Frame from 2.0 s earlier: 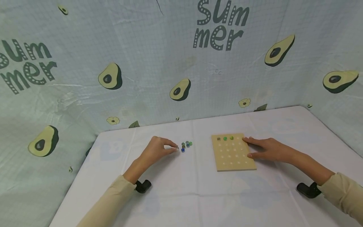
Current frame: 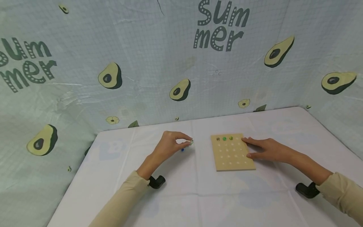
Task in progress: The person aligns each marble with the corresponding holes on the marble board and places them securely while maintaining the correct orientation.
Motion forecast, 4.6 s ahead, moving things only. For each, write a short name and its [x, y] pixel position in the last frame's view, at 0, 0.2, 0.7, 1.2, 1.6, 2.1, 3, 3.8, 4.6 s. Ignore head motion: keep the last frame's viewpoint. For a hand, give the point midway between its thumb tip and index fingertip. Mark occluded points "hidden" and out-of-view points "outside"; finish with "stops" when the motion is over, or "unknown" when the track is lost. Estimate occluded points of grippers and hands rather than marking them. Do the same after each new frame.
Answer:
dark glass marble: [192, 141] [195, 140] [204, 139] [216, 137] [222, 135] [234, 134] [237, 134] [238, 137] [237, 137]
left hand: [189, 142] [192, 141] [201, 140] [212, 137] [220, 135] [231, 133] [235, 133] [235, 136] [185, 134]

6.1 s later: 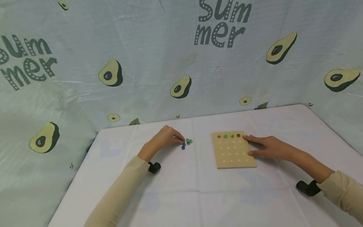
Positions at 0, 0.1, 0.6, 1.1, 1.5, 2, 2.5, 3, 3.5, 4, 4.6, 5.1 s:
green glass marble: [184, 142] [183, 141] [181, 134] [184, 133] [189, 133] [196, 133] [198, 132] [203, 135] [210, 137] [215, 136] [216, 135] [219, 138]
left hand: [181, 142] [181, 141] [179, 135] [182, 134] [187, 134] [192, 134] [195, 134] [201, 136] [208, 138] [212, 137] [214, 136] [217, 139]

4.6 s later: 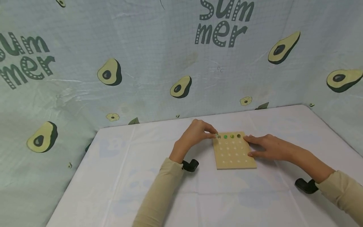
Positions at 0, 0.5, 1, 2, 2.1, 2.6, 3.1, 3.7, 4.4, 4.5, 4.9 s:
green glass marble: [217, 136] [220, 138] [220, 141] stops
left hand: [215, 136] [218, 140] [217, 142] [194, 138] [190, 138] [184, 138] [185, 141] [185, 140] [180, 136] stops

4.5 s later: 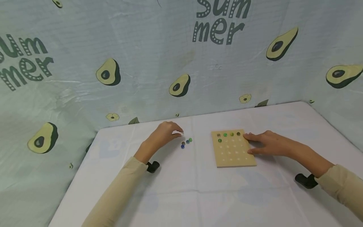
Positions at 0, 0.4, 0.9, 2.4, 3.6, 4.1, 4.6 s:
reddish swirl glass marble: [183, 134] [185, 135] [187, 136] [199, 137] [210, 135] [216, 134] [221, 135]
left hand: [180, 134] [182, 136] [184, 137] [196, 138] [208, 136] [213, 135] [220, 136]

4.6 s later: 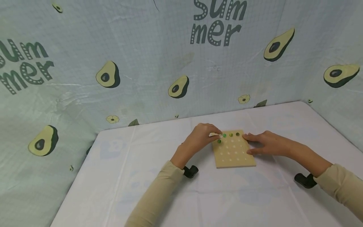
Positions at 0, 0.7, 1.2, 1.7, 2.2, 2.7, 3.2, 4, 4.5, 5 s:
left hand: [219, 136] [222, 138] [224, 139] [223, 139] [224, 139] [197, 135] [180, 143] stops

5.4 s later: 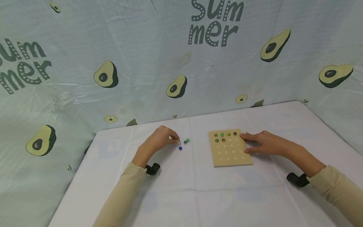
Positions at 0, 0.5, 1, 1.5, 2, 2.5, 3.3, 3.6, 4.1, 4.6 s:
amber glass marble: [179, 142] [183, 138] [189, 139] [188, 135] [192, 133] [197, 133] [205, 134] [210, 135] [216, 134] [221, 134]
left hand: [176, 142] [181, 139] [187, 140] [186, 137] [190, 135] [195, 135] [203, 135] [208, 135] [213, 134] [218, 134]

